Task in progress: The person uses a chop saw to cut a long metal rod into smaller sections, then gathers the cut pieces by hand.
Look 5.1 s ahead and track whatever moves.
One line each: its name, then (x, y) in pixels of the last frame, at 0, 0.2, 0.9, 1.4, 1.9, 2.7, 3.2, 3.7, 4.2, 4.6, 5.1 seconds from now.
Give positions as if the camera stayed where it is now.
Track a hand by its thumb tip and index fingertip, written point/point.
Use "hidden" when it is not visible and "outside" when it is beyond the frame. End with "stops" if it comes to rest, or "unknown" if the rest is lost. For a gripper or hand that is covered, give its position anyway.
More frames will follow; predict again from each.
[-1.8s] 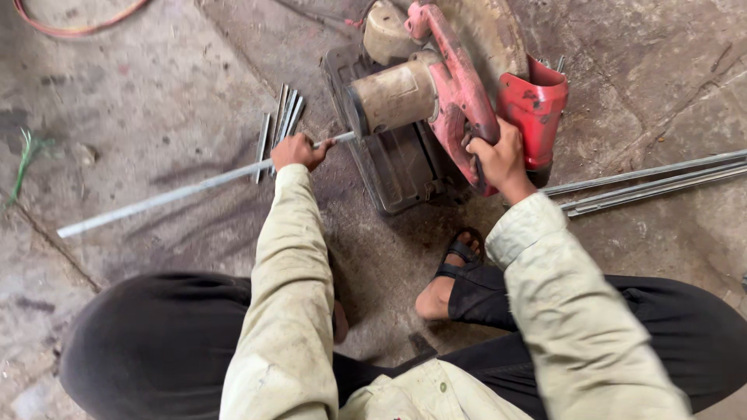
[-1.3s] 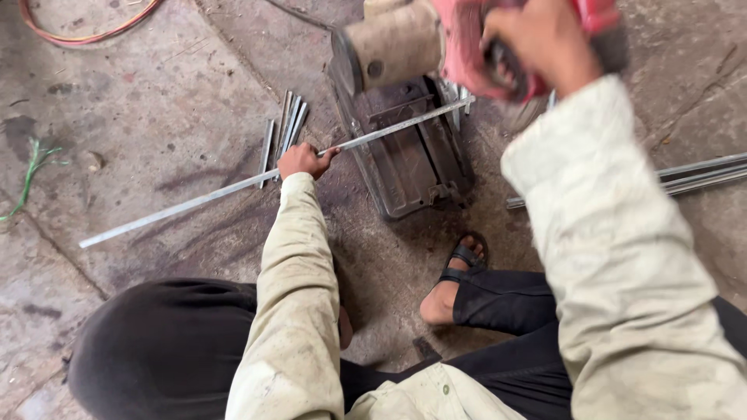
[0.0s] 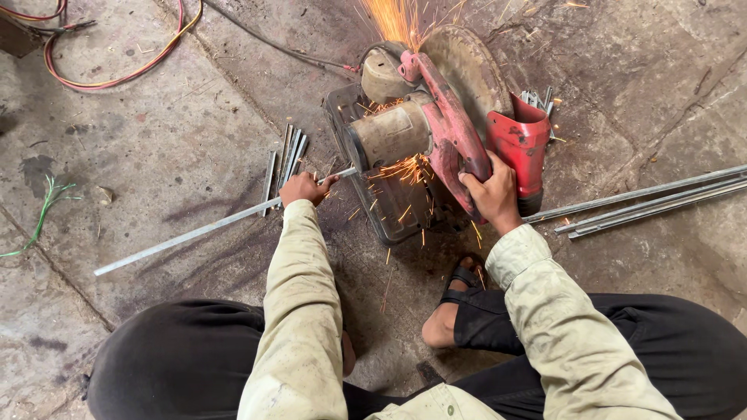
long metal rod: (278, 201) (279, 203) (282, 204) (286, 186) (286, 186) (286, 185) (290, 182) (290, 184) (294, 183) stops
red chop saw: (441, 134) (440, 134) (438, 85) (433, 74) (423, 84) (431, 123) (428, 76) (426, 110) (431, 125) stops
left hand: (338, 178)/(313, 190) (337, 179)/(314, 189) (313, 189)/(292, 200) (335, 166)/(314, 178) (341, 164)/(317, 174) stops
right hand: (464, 174)/(470, 162) (462, 174)/(470, 160) (467, 69)/(465, 72) (462, 38)/(461, 34) (456, 58)/(452, 60) (460, 161)/(459, 152) (464, 29)/(468, 34) (460, 134)/(463, 120) (455, 165)/(471, 141) stops

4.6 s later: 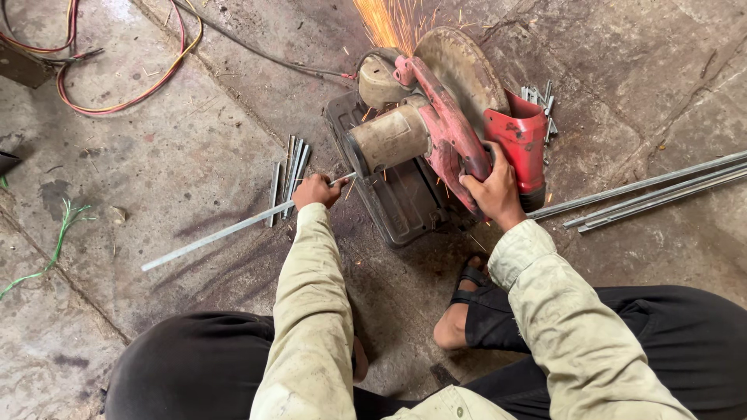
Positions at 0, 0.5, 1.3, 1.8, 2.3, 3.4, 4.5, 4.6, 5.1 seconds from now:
long metal rod: (303, 198) (307, 198) (304, 197) (313, 180) (320, 183) (322, 183) (319, 186) (326, 179) (330, 173)
red chop saw: (437, 134) (436, 134) (431, 82) (423, 82) (430, 103) (431, 128) (432, 76) (428, 71) (418, 98)
left hand: (348, 180)/(329, 188) (347, 180)/(329, 190) (317, 191)/(300, 201) (342, 172)/(318, 187) (348, 173)/(325, 185) (346, 177)/(325, 186) (332, 180)/(313, 192) (341, 175)/(321, 186) (355, 166)/(333, 175)
right hand: (463, 175)/(478, 144) (462, 176)/(479, 144) (462, 60)/(462, 46) (456, 52)/(452, 45) (463, 117)/(462, 110) (461, 170)/(466, 154) (463, 48)/(464, 39) (451, 27)/(452, 22) (454, 101)/(453, 100)

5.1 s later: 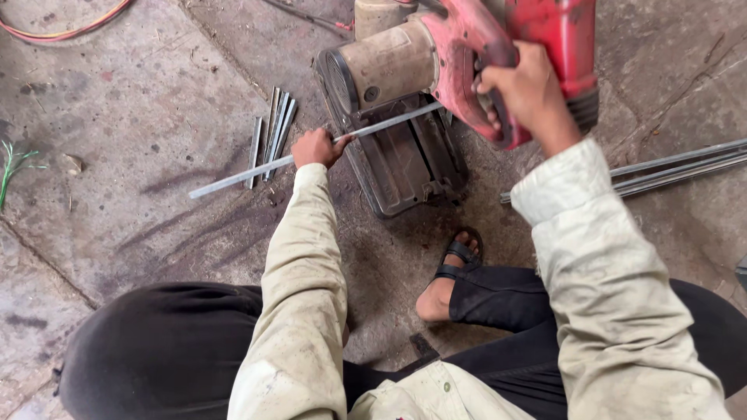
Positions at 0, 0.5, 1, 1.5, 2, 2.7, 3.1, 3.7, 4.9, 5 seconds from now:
long metal rod: (327, 146) (332, 143) (335, 143) (335, 145) (336, 148) (338, 149) (333, 149) (341, 132) (347, 136) (348, 135)
red chop saw: (444, 72) (442, 97) (447, 44) (446, 95) (447, 101) (446, 102) (443, 107) (441, 40) (441, 66) (439, 48)
right hand: (485, 80)/(482, 78) (473, 147)/(473, 137) outside/(493, 2) (474, 132)/(485, 128) (473, 147)/(483, 132) (472, 150)/(481, 131) (467, 158)/(473, 145) outside/(482, 9) (479, 71)/(481, 58) (482, 31)/(485, 16)

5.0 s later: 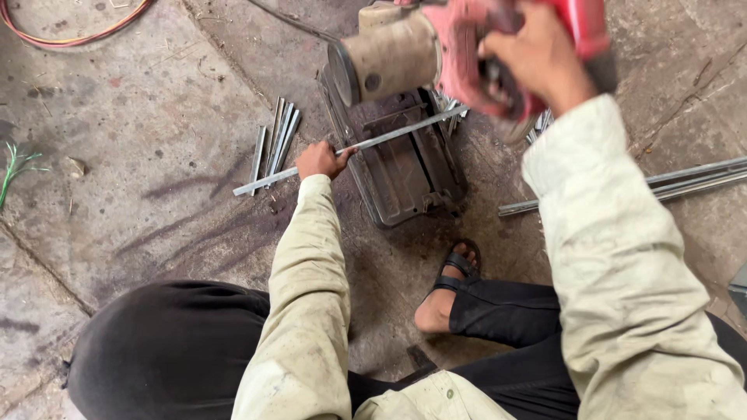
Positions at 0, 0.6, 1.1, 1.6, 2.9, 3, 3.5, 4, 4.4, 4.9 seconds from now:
long metal rod: (350, 149) (350, 154) (349, 155) (348, 156) (361, 140) (361, 142) (353, 150) (361, 147) (366, 143) (350, 152)
red chop saw: (446, 72) (450, 108) (445, 112) (443, 115) (446, 59) (448, 63) (442, 106) (441, 97) (448, 64) (442, 105)
left hand: (357, 151)/(330, 161) (357, 154)/(335, 161) (355, 155)/(335, 162) (355, 156)/(334, 163) (358, 147)/(333, 153) (361, 145)/(335, 151) (356, 151)/(340, 154) (361, 150)/(341, 152) stops
right hand: (488, 59)/(490, 45) (470, 145)/(485, 130) (471, 160)/(482, 153) (471, 164)/(479, 156) (487, 11)/(490, 18) (490, 36)/(489, 37) (474, 149)/(474, 145) (478, 121)/(486, 112) (493, 38)/(495, 25) (469, 148)/(480, 143)

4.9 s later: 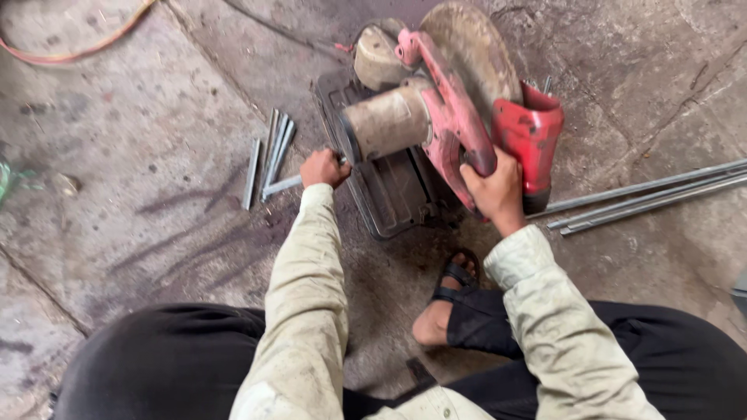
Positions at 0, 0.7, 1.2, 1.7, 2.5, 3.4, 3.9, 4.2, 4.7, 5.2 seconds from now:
long metal rod: (345, 162) (345, 166) (345, 165) (344, 166) (379, 140) (348, 153) (379, 138) (386, 140) (350, 156) (348, 159)
red chop saw: (437, 119) (435, 125) (436, 124) (436, 126) (433, 54) (432, 113) (428, 68) (425, 82) (431, 118) (434, 121)
right hand: (463, 162)/(475, 157) (462, 174)/(472, 168) (462, 175)/(473, 168) (461, 180)/(470, 172) outside/(474, 12) (461, 161)/(463, 155) (482, 30)/(482, 40) (470, 45)/(469, 47) (461, 159)/(466, 152) (461, 170)/(462, 163)

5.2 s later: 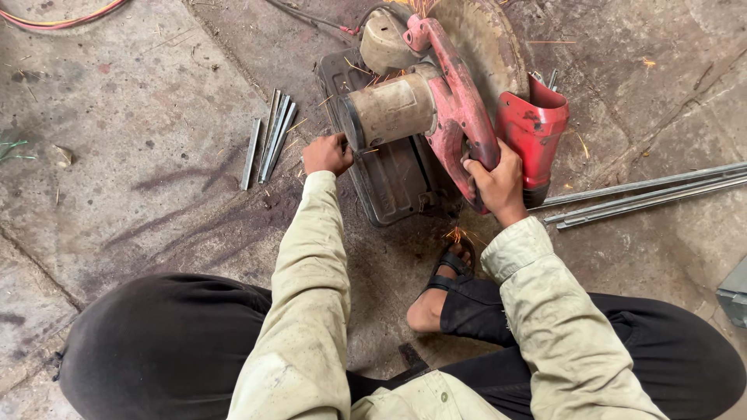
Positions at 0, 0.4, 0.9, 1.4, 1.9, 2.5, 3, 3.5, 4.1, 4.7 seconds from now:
long metal rod: (350, 146) (351, 146) (351, 146) (375, 133) (394, 118) (395, 120) (399, 121) (403, 122) hidden hidden
red chop saw: (444, 108) (442, 109) (443, 108) (449, 96) (445, 49) (445, 82) (440, 100) (441, 101) stops
left hand: (348, 147)/(346, 142) (347, 146)/(345, 143) (346, 146)/(346, 139) (344, 144)/(327, 138) (365, 128)/(353, 126) (371, 128)/(355, 133) (369, 140)/(356, 132) (369, 130)/(362, 126) (366, 144)/(356, 136) (363, 143)/(357, 135)
right hand: (468, 160)/(470, 153) (467, 161)/(471, 154) (466, 162)/(470, 158) (477, 136)/(482, 129) outside/(494, 5) (483, 106)/(484, 103) (471, 155)/(469, 142) unknown

